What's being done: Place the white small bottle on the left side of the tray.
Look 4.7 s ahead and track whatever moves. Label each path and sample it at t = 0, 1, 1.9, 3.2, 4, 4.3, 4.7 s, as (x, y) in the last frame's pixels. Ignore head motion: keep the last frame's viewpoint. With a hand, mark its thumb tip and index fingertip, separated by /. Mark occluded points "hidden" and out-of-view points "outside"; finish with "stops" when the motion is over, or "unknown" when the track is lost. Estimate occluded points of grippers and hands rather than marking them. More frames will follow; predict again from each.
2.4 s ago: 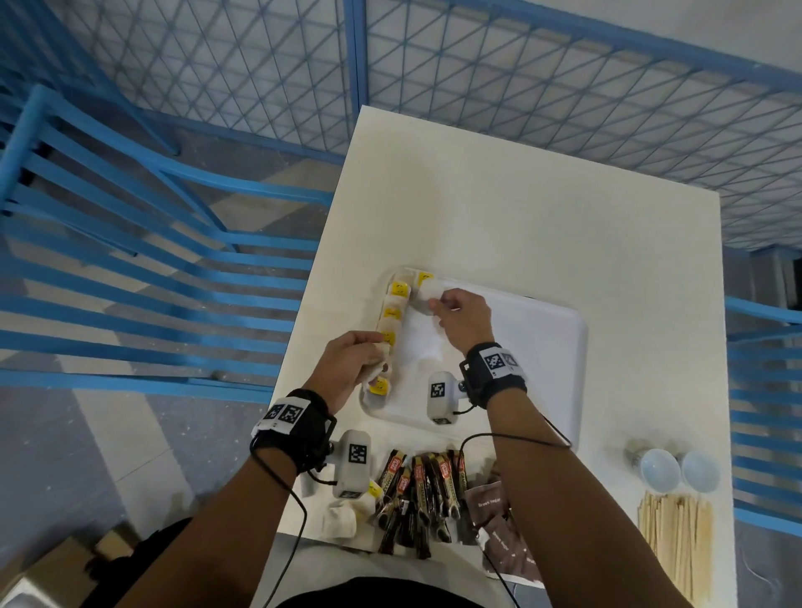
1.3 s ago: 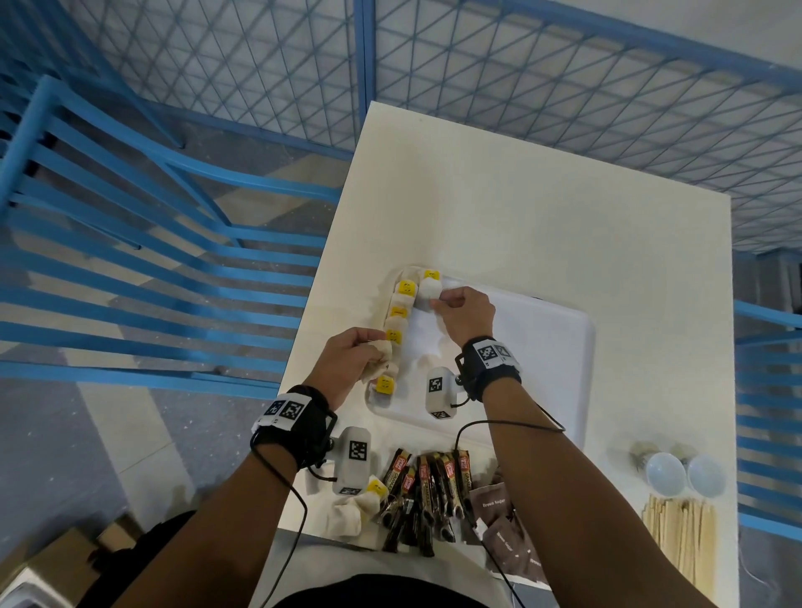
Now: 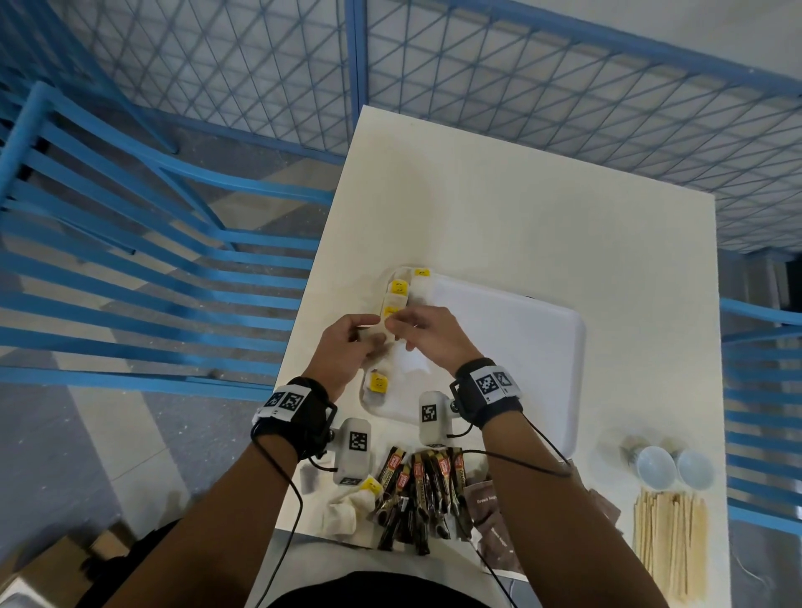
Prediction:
white tea bag: (375, 332) (397, 323) (418, 297) stops
white tea bag with yellow tag: hidden hidden hidden (374, 352) (378, 333) (385, 336) (385, 337)
left hand: (381, 339)/(379, 322) (386, 335)/(389, 341) (374, 352)/(374, 339) (371, 354)/(375, 341) (381, 341)/(375, 328) (375, 342)/(379, 341) (372, 343)/(381, 344)
right hand: (390, 322)/(390, 324) (395, 330)/(400, 331) (423, 308)/(428, 307) (424, 324)/(424, 319) (386, 330)/(388, 330) (402, 319)/(394, 322) (410, 327)/(387, 319)

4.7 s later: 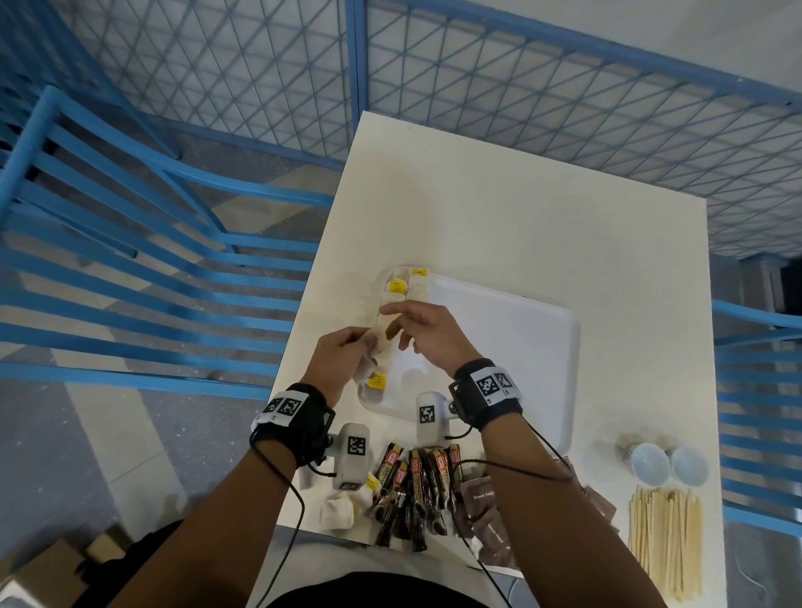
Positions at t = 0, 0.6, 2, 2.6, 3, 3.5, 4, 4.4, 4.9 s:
white tea bag with yellow tag: (382, 332) (385, 333) (416, 317) (412, 312) (413, 308) stops
white tea bag: hidden hidden hidden hidden (374, 357) (376, 335) (383, 337) stops
left hand: (370, 339)/(379, 341) (367, 334)/(386, 340) (379, 345)/(381, 342) (365, 348)/(372, 338) (368, 350)/(373, 337) (366, 337)/(368, 324) (374, 347)/(375, 344) (372, 343)/(384, 347) (372, 329)/(395, 346)
right hand: (407, 323)/(384, 316) (392, 324)/(391, 321) (422, 320)/(421, 319) (420, 313)/(422, 310) (420, 308)/(428, 302) (374, 334)/(385, 342) (396, 330)/(394, 325) (412, 319)/(391, 309) (393, 321)/(394, 322)

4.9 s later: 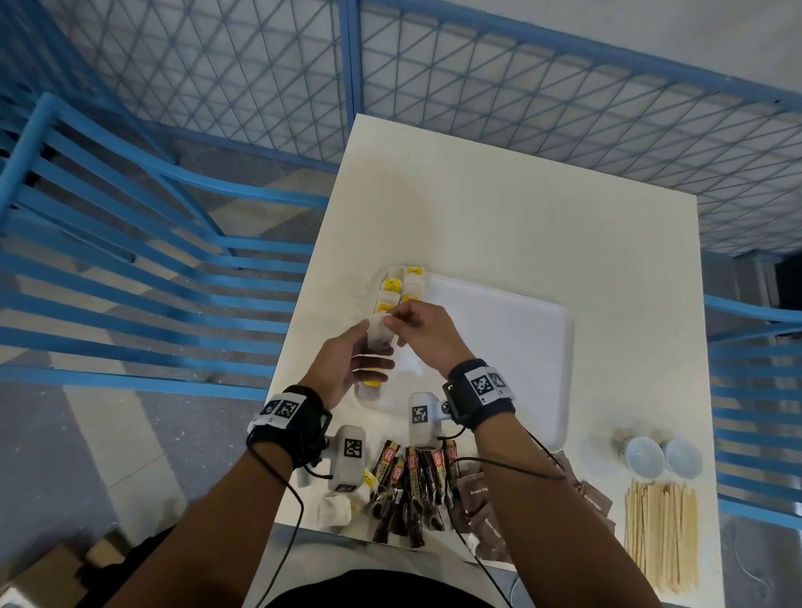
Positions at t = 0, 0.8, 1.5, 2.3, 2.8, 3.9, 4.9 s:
white tea bag: (380, 331) (409, 319) (408, 314) stops
white tea bag with yellow tag: hidden hidden hidden hidden hidden (381, 411) (427, 343)
left hand: (367, 327)/(390, 343) (371, 351)/(374, 354) (353, 353)/(362, 353) (335, 422)/(336, 419) (345, 542)/(337, 492) (357, 415)/(361, 405) (404, 337)/(408, 335)
right hand: (388, 318)/(389, 319) (408, 332)/(416, 335) (413, 324)/(418, 319) (363, 406)/(360, 403) (357, 504)/(360, 470) (393, 404)/(387, 392) (435, 341)/(436, 338)

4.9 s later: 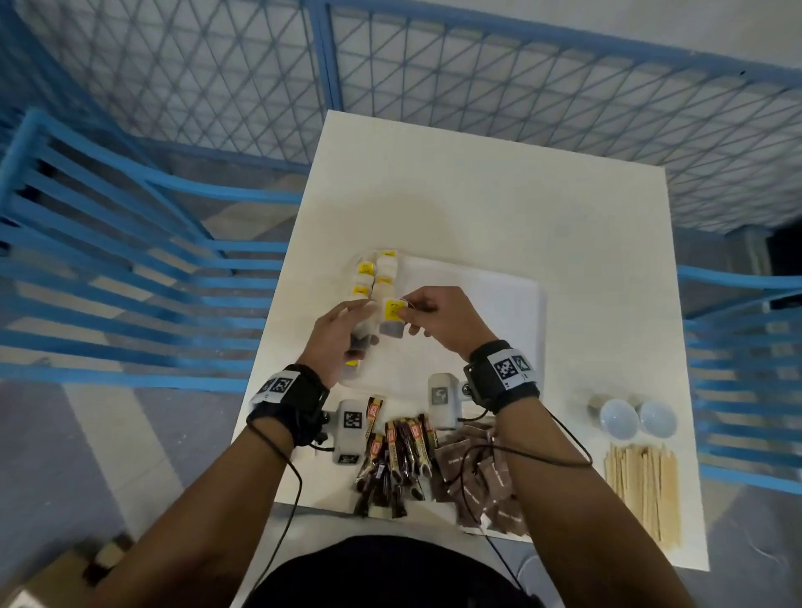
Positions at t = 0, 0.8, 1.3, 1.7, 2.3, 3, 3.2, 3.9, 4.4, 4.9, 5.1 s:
white tea bag with yellow tag: (393, 315) (379, 323) (382, 331) (376, 315) (373, 312) (384, 316) (380, 318) (377, 304) stops
white tea bag: hidden hidden hidden hidden hidden (351, 327) (335, 334) (328, 328) (340, 322) (351, 318) (355, 316)
left hand: (371, 310)/(376, 309) (375, 321)/(375, 322) (379, 329)/(376, 326) (371, 312)/(369, 314) (369, 308)/(365, 309) (351, 322)/(351, 325) (334, 328)/(336, 333) (329, 331)/(334, 329) (338, 329)/(340, 320) (346, 324)/(346, 326) (347, 324)/(347, 325)
right hand: (401, 312)/(402, 310) (399, 298)/(395, 300) (401, 302)/(397, 295) (384, 326)/(379, 321) (397, 327)/(384, 325) (395, 308)/(394, 310) (385, 309)/(387, 312) (386, 299)/(387, 297) (366, 307)/(366, 307) (362, 311)/(366, 306) (362, 315)/(368, 315)

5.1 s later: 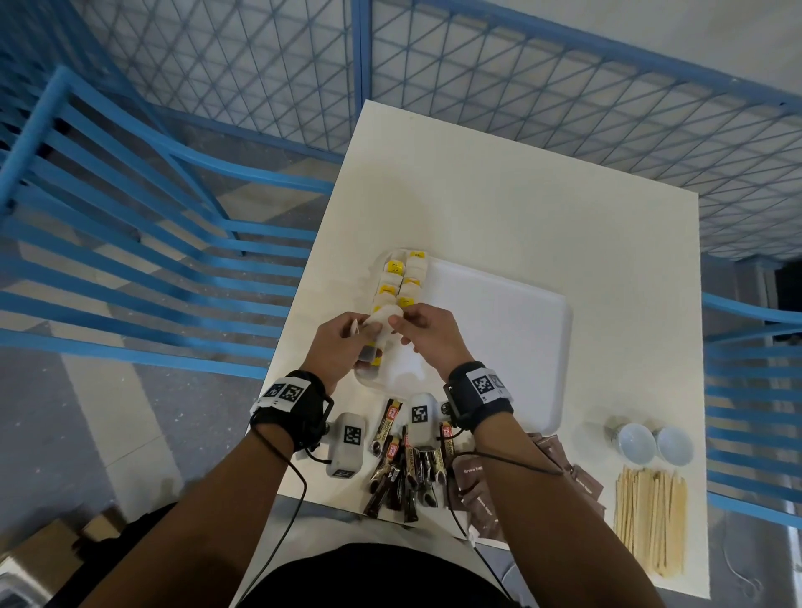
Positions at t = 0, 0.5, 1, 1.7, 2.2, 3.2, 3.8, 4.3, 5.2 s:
white tea bag: (386, 317) (385, 321) (386, 321) (386, 320) (387, 322) (402, 318) stops
white tea bag with yellow tag: hidden hidden hidden hidden hidden (354, 344) (369, 334) (381, 337) (383, 333)
left hand: (378, 325)/(376, 325) (382, 330)/(379, 331) (385, 320)/(381, 322) (385, 315)/(383, 311) (383, 314)/(380, 315) (353, 346)/(359, 333) (366, 344)/(366, 325) (372, 345)/(374, 344) (378, 341)/(379, 336)
right hand: (393, 317)/(398, 317) (399, 312)/(399, 307) (402, 315)/(396, 310) (394, 317)/(393, 314) (396, 313)/(399, 313) (410, 319)/(413, 317) (384, 322)/(384, 322) (389, 322)/(390, 324) (389, 336)/(388, 334)

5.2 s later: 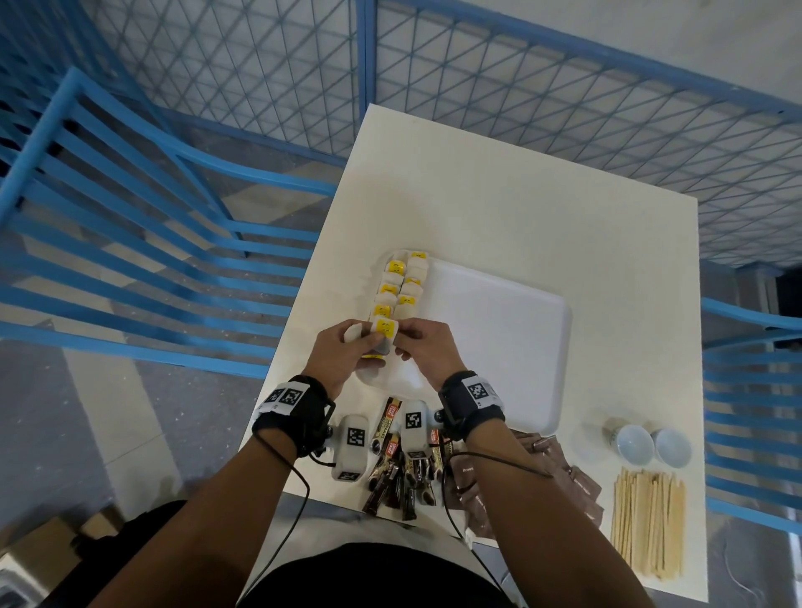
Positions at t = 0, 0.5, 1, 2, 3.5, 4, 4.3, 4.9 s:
white tea bag with yellow tag: (383, 331) (380, 330) (384, 329) (401, 324) stops
white tea bag: hidden hidden hidden (358, 346) (378, 332) (403, 340) stops
left hand: (378, 338)/(379, 334) (376, 336)/(383, 330) (381, 336)/(380, 333) (349, 350)/(356, 335) (368, 345)/(371, 344) (350, 362)/(360, 359) (342, 361)/(354, 358) (321, 401)/(322, 397)
right hand: (390, 334)/(389, 332) (388, 340)/(383, 340) (386, 332)/(386, 329) (401, 324)/(405, 322) (377, 344)/(383, 344) (405, 345)/(412, 347) (400, 340)/(406, 338) (382, 375)/(380, 371)

